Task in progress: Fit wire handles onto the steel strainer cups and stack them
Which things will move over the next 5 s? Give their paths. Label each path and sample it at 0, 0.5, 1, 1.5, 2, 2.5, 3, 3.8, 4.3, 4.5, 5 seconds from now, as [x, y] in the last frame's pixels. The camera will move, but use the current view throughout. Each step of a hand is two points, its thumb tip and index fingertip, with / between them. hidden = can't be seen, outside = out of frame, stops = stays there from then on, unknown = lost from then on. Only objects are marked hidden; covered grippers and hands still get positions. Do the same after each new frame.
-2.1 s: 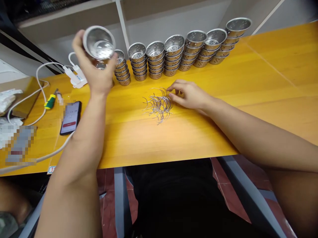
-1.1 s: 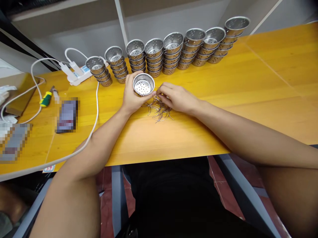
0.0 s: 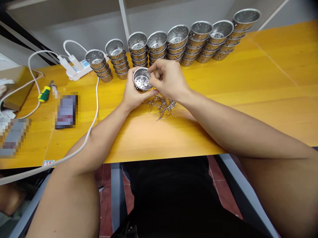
perforated steel strainer cup: [142, 80] [144, 79] [144, 79] [139, 79] [139, 78] [141, 78] [142, 79] [138, 76] [138, 77] [140, 77] [170, 80]
curved wire handle: [148, 72] [148, 71] [148, 70] [145, 78] [146, 79] [147, 79] [147, 79] [144, 75] [144, 74] [144, 78] hidden
left hand: [154, 96]/[142, 69] [155, 97]/[143, 70] [154, 96]/[143, 69] [149, 93]/[142, 68] [151, 93]/[142, 68] [151, 90]/[143, 68] [152, 92]/[145, 70] [149, 87]/[138, 65] [149, 87]/[139, 65] [150, 89]/[141, 67] [153, 96]/[144, 66]
right hand: [142, 75]/[145, 76] [144, 74]/[145, 75] [142, 70]/[145, 72] [147, 85]/[142, 80] [149, 90]/[150, 81] [147, 88]/[150, 81] [147, 89]/[150, 82] [145, 87]/[140, 80] [145, 85]/[141, 79] [144, 86]/[142, 83] unknown

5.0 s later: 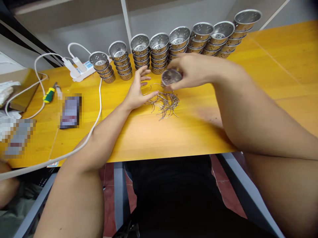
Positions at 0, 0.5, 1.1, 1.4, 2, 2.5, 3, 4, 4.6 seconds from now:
perforated steel strainer cup: [171, 79] [195, 81] stops
perforated steel strainer cup: [179, 37] [179, 37] [178, 38] [182, 35] [157, 53] [144, 78] [144, 77] [132, 75] [133, 77]
perforated steel strainer cup: [179, 47] [179, 47] [179, 47] [177, 47] [154, 67] [144, 89] [143, 89] [132, 85] [135, 91]
left hand: [156, 97]/[146, 67] [153, 93]/[147, 70] [152, 91]/[148, 72] [152, 91]/[148, 73] [151, 91]/[139, 63] [154, 91]/[145, 71] [152, 93]/[145, 71] [140, 81]/[129, 74] [141, 84]/[129, 74]

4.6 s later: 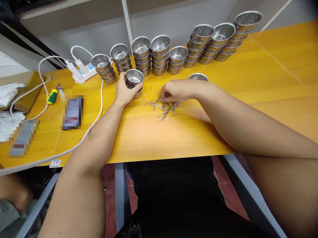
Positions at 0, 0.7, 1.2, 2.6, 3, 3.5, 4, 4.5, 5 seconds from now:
perforated steel strainer cup: [135, 78] [139, 78] [143, 82] [145, 81] stops
curved wire handle: [161, 99] [168, 77] [163, 68] [159, 71] [165, 68] [155, 69] [153, 71] stops
left hand: [142, 85]/[130, 75] [146, 89]/[135, 66] [151, 94]/[141, 70] [153, 92]/[142, 69] [154, 92]/[142, 70] [155, 93]/[142, 67] [157, 94]/[143, 69] [158, 94]/[144, 69] [154, 91]/[143, 68]
right hand: [165, 101]/[167, 102] [173, 78]/[167, 81] [162, 70]/[162, 64] [158, 77]/[159, 76] [157, 75]/[157, 66] [149, 72]/[150, 71] [148, 77]/[148, 75] [147, 75]/[150, 77] [145, 72]/[147, 71]

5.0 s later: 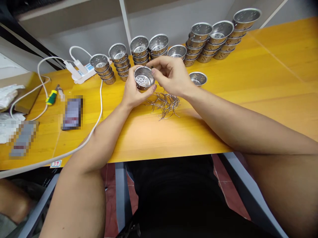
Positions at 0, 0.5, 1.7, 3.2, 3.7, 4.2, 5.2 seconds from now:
perforated steel strainer cup: [144, 79] [144, 80] [143, 75] [200, 73] stops
perforated steel strainer cup: hidden hidden hidden [134, 85] [135, 83] [143, 80] [143, 83]
curved wire handle: [150, 72] [150, 80] [150, 72] hidden hidden hidden hidden
left hand: [153, 90]/[142, 67] [153, 92]/[145, 69] [152, 86]/[141, 63] [145, 81]/[132, 70] [142, 88]/[131, 70] [151, 90]/[142, 70] [155, 94]/[144, 73]
right hand: [144, 72]/[146, 70] [147, 84]/[154, 79] [147, 78]/[147, 73] [194, 82]/[198, 71] [188, 78]/[185, 65] unknown

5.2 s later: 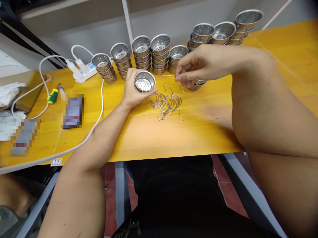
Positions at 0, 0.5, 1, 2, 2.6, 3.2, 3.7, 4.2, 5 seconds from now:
curved wire handle: [173, 77] [157, 64] [162, 63] [159, 65] [155, 65] [152, 76] [154, 77] [150, 82] [150, 85]
right hand: [177, 80]/[181, 83] [154, 75]/[161, 70] [154, 72]/[157, 65] [154, 65]/[160, 68] [152, 69]/[156, 69] [147, 79]/[153, 81] [148, 79]/[151, 80] [147, 84]/[150, 82] [145, 90]/[156, 84]

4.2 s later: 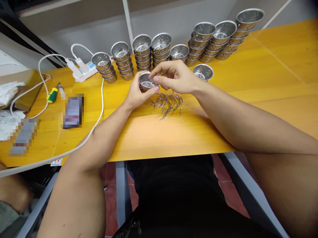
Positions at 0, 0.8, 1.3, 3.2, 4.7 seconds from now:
perforated steel strainer cup: [147, 82] [148, 82] [147, 81] hidden [212, 63]
short stack of steel strainer cups: [179, 53] [179, 53] [179, 53] [179, 53] [150, 76]
left hand: [156, 93]/[150, 74] [157, 93]/[152, 74] [154, 91]/[145, 69] [156, 95]/[154, 78] [158, 95]/[148, 67]
right hand: [149, 82]/[151, 81] [147, 89]/[157, 83] [149, 79]/[153, 78] unknown

